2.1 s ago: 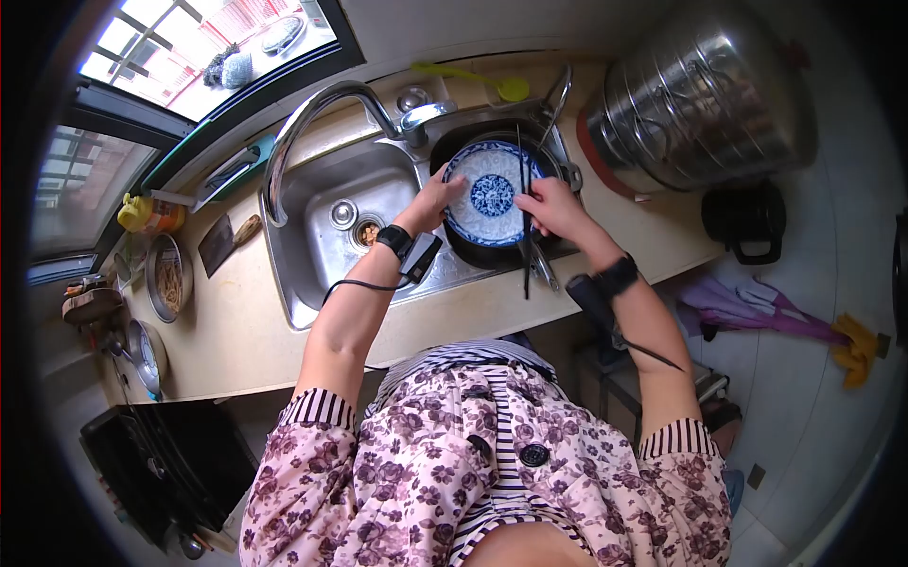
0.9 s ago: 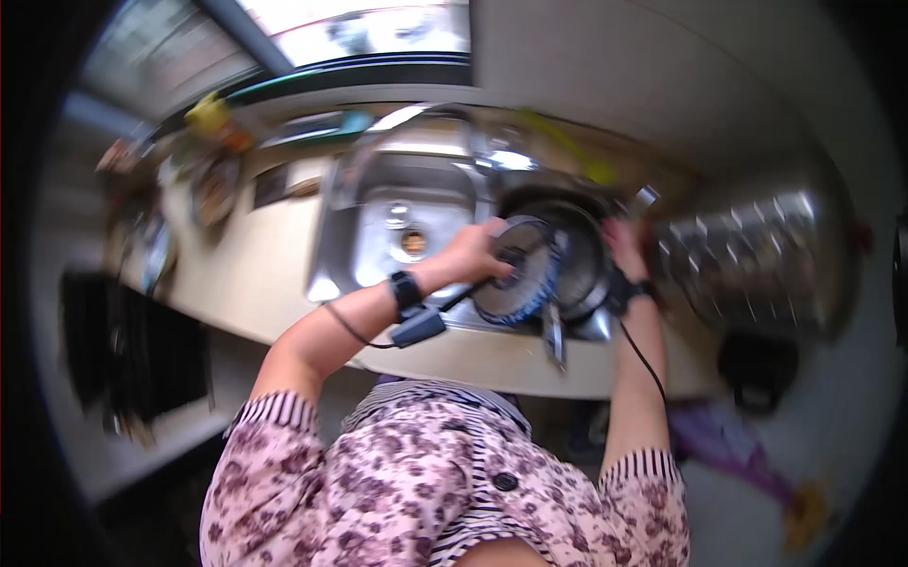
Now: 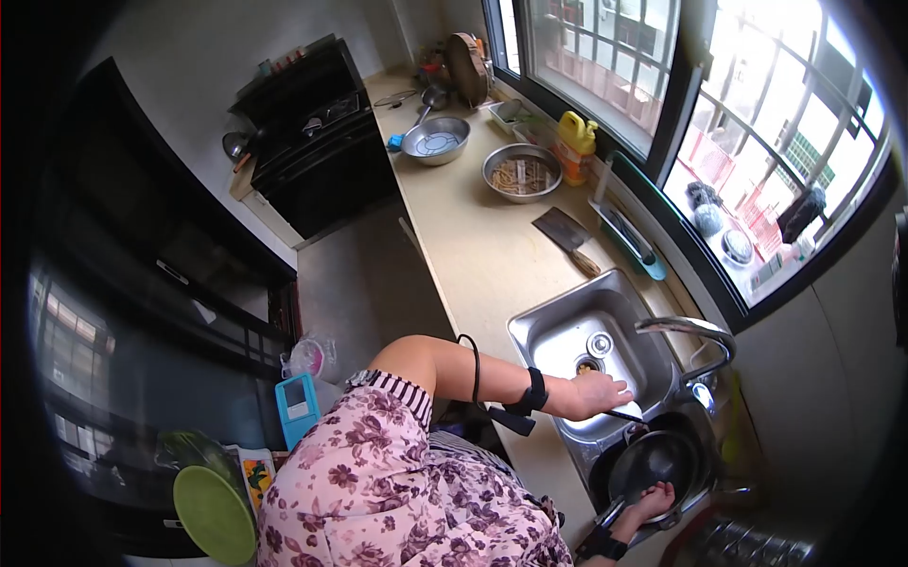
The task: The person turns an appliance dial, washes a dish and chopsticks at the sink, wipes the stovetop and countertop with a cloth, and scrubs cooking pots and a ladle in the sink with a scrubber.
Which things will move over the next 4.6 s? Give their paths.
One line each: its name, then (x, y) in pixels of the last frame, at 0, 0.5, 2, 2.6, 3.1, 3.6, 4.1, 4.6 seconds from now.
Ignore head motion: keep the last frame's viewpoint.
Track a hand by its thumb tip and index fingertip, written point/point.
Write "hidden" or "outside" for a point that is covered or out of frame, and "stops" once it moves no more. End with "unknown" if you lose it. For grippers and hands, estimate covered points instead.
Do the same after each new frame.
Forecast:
blue and white patterned dish: (621, 408) (528, 319) (320, 110) (325, 88) (337, 84) (369, 75) (395, 83) (400, 82)
pair of black chopsticks: (624, 415) hidden (313, 112) (319, 91) (328, 88) (364, 76) (390, 83) (394, 84)
glass pot lid: (396, 98) (396, 98) (396, 98) (396, 98) (395, 90) (389, 71) (404, 136) (417, 151)
left hand: (601, 403)/(619, 397) (513, 319)/(531, 307) (318, 114)/(323, 116) (323, 93)/(327, 95) (331, 89)/(332, 92) (368, 79)/(370, 79) (395, 85)/(393, 91) (396, 84)/(397, 94)
right hand: (659, 487)/(669, 480) (587, 402)/(598, 394) (372, 133)/(375, 131) (383, 86)/(388, 95) (387, 87)/(390, 88) (377, 74)/(383, 76) (380, 158)/(391, 163) (406, 169)/(415, 176)

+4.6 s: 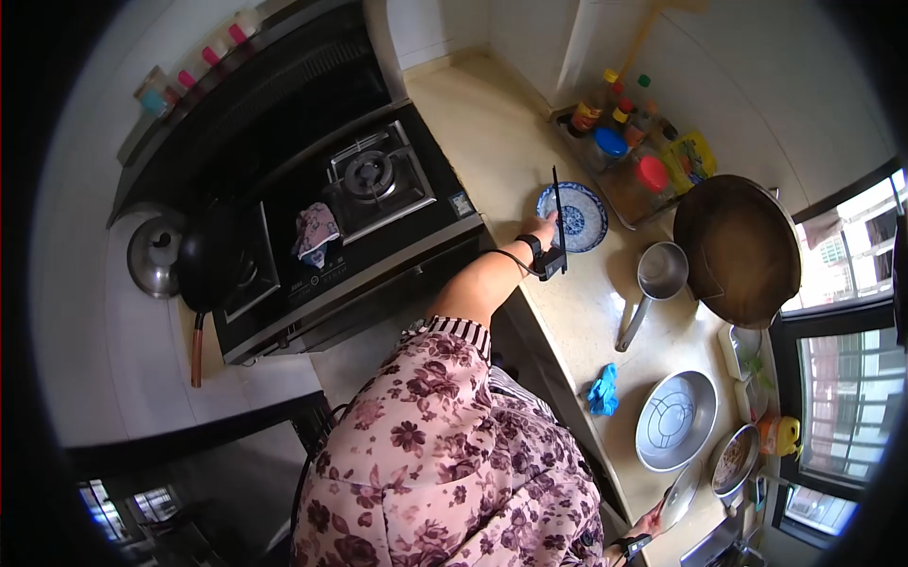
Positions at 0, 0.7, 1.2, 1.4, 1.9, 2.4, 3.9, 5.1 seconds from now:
glass pot lid: (681, 495) (689, 484) (704, 317) stops
blue and pink patterned cloth: (315, 232) (315, 232) (318, 228) (326, 250) (374, 264) (424, 227) (435, 87) (465, 86)
left hand: (555, 210)/(551, 228) (418, 250)/(415, 240) (325, 251)/(316, 233) (335, 259)/(328, 257) (345, 272)/(354, 273) (303, 331)/(312, 333) (325, 257)/(337, 261) (331, 227)/(344, 236)
right hand: (662, 509)/(660, 501) (647, 468)/(639, 461) (622, 448)/(610, 441) (547, 352)/(535, 346) (407, 253)/(402, 250) (403, 245)/(416, 222) (427, 66)/(440, 75) (448, 94)/(452, 85)

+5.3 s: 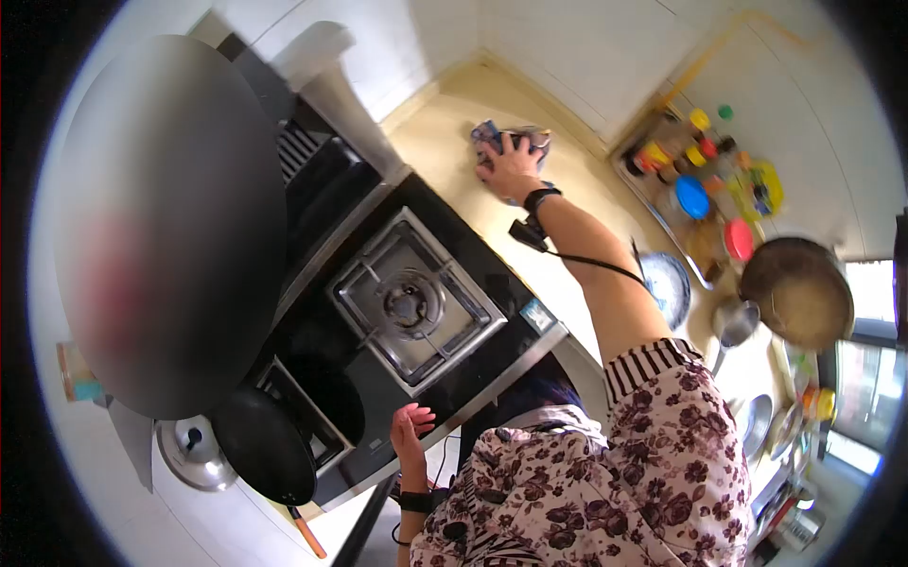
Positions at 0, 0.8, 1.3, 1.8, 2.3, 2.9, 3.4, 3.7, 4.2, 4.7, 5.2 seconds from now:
blue and pink patterned cloth: (511, 149) (564, 314) (637, 295) (649, 301) (693, 334) (729, 329) (726, 338) stops
wide steel basin of cloudy water: (755, 424) (755, 424) (755, 424) (755, 424) (755, 424) (755, 424) (755, 424) (755, 424) (755, 424) (755, 424) (724, 284)
round wire steaming rack: (716, 280) (716, 280) (716, 280) (716, 280) (716, 280) (716, 280) (716, 280) (716, 279) (721, 276) (770, 314) (758, 317)
left hand: (400, 412)/(414, 405) (424, 363)/(435, 364) (548, 328)/(550, 327) (667, 285)/(666, 279) (676, 292)/(677, 278) (702, 276)/(705, 261) (688, 289)/(687, 274) (674, 296)/(672, 282) (675, 304)/(672, 290) (683, 299)/(679, 286) (691, 291)/(682, 283)
right hand: (481, 170)/(487, 145) (560, 329)/(554, 313) (637, 309)/(637, 297) (657, 319)/(656, 308) (696, 339)/(692, 331) (731, 341)/(737, 328) (735, 308)/(735, 301) (729, 298)/(730, 298) (735, 298)/(734, 296) (771, 337)/(774, 325) (761, 342)/(764, 327)

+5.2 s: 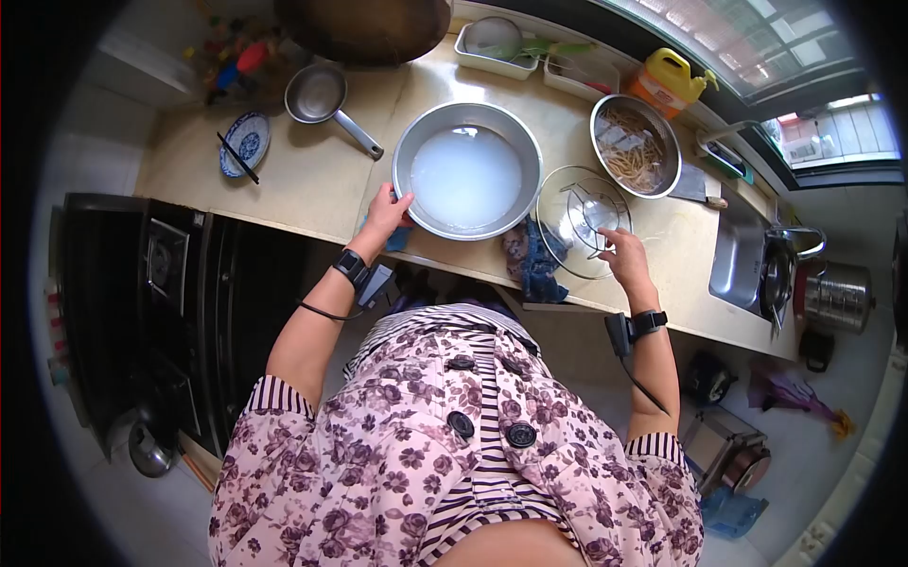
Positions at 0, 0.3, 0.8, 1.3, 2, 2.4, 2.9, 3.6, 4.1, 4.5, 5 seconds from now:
blue and pink patterned cloth: (533, 259) (533, 259) (533, 259) (533, 259) (559, 239) (572, 229) (588, 236) (381, 220) (181, 80) (178, 117) (205, 128)
wide steel basin of cloudy water: (467, 170) (467, 172) (456, 175) (396, 177) (280, 235) (222, 227) (225, 238) (223, 264) (223, 249) (210, 256) (198, 238)
round wire steaming rack: (593, 220) (595, 216) hidden hidden hidden (619, 221) stops
left hand: (412, 196)/(405, 190) (414, 200)/(409, 192) (414, 205)/(421, 193) (354, 224)/(361, 209) (265, 279)/(264, 266) (221, 286)/(217, 278) (221, 296)/(221, 289) (238, 318)/(235, 313) (246, 327)/(242, 318) (230, 332)/(228, 321) (217, 315)/(213, 301)
right hand: (601, 257)/(600, 230) (612, 246)/(613, 219) (522, 164)/(532, 157) (475, 133)/(489, 139) (503, 194)/(513, 169) (561, 214)/(581, 200) (578, 238)/(595, 241) (445, 184)/(428, 163) (235, 65)/(248, 51) (208, 123)/(206, 93) (242, 141)/(232, 133)

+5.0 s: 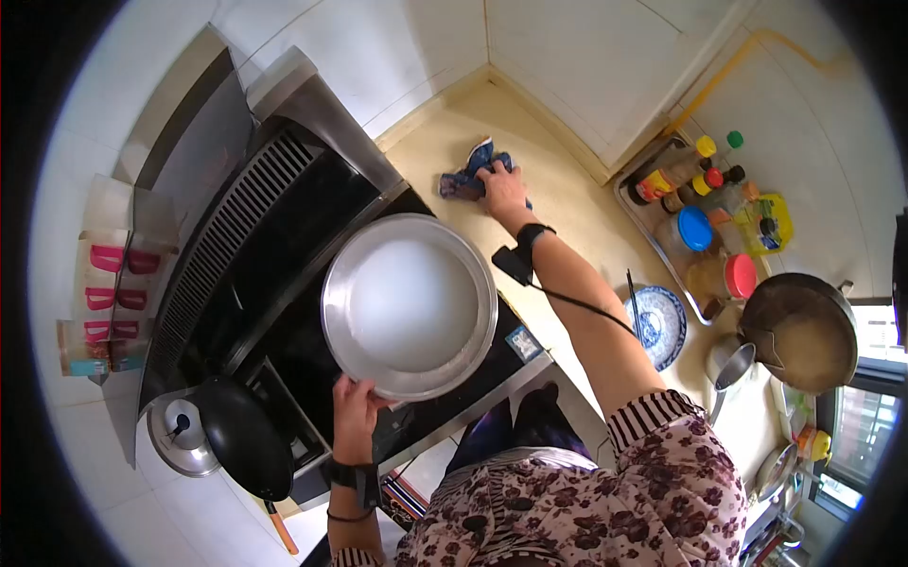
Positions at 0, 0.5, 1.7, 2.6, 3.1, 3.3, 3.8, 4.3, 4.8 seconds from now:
blue and pink patterned cloth: (475, 173) (540, 293) (590, 408) outside (492, 21) (497, 57) (505, 113) (460, 74) (396, 117)
wide steel basin of cloudy water: (409, 308) (472, 249) (502, 164) (501, 219) (505, 215) (506, 214) (502, 212) stops
left hand: (371, 380)/(370, 357) (424, 308)/(424, 292) (486, 212)/(488, 200) (477, 276)/(474, 258) (476, 277)/(474, 271) stops
right hand: (484, 197)/(478, 180) (543, 321)/(532, 304) (597, 441)/(599, 420) (562, 25)/(547, 13) (498, 43)/(493, 33) (504, 80)/(497, 69) (515, 118)/(517, 108) (463, 79)/(483, 81) (390, 118)/(397, 118)

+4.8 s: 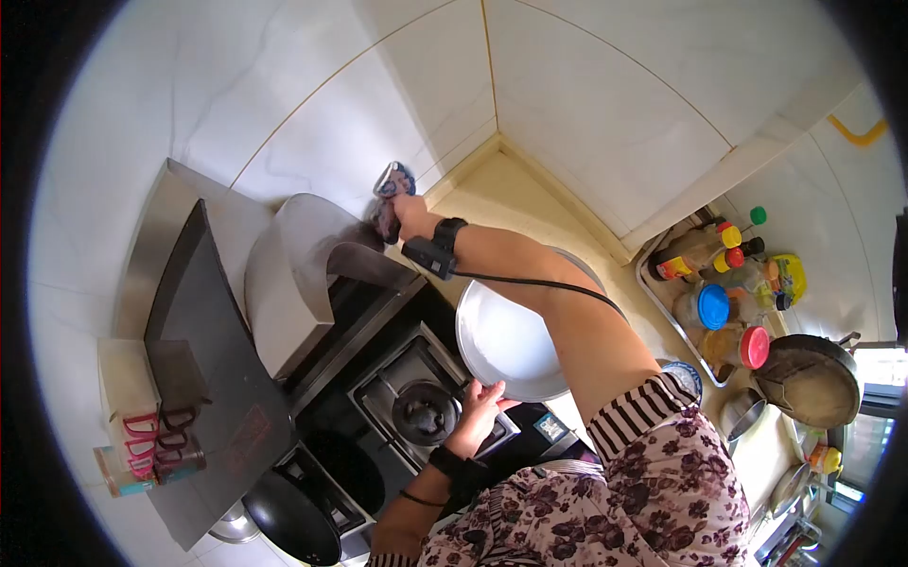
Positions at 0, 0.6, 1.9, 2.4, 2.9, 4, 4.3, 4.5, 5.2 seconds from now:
blue and pink patterned cloth: (392, 198) (481, 89) (636, 229) (586, 335) (604, 437) (769, 436) (730, 487) (717, 508) (744, 544)
wide steel basin of cloudy water: (522, 329) (528, 321) (519, 262) (541, 262) stops
crumpled bright blue rubber gloves: (703, 514) (703, 514) (703, 514) (703, 514) (703, 514) (703, 514) (703, 514) (710, 504) (718, 547)
left hand: (502, 381)/(501, 373) (504, 378)/(502, 368) (508, 301)/(514, 288) (521, 309)/(512, 305) (557, 377)/(548, 355) (680, 496)/(678, 483) (684, 513)/(713, 490) (684, 516)/(714, 495) (712, 548)/(714, 540)
right hand: (386, 204)/(393, 199) (473, 93)/(485, 82) (656, 248)/(641, 229) (581, 357)/(586, 347) (606, 463)/(604, 448) (762, 449)/(766, 441) (717, 506)/(726, 493) (704, 527)/(715, 513) (740, 552)/(749, 543)

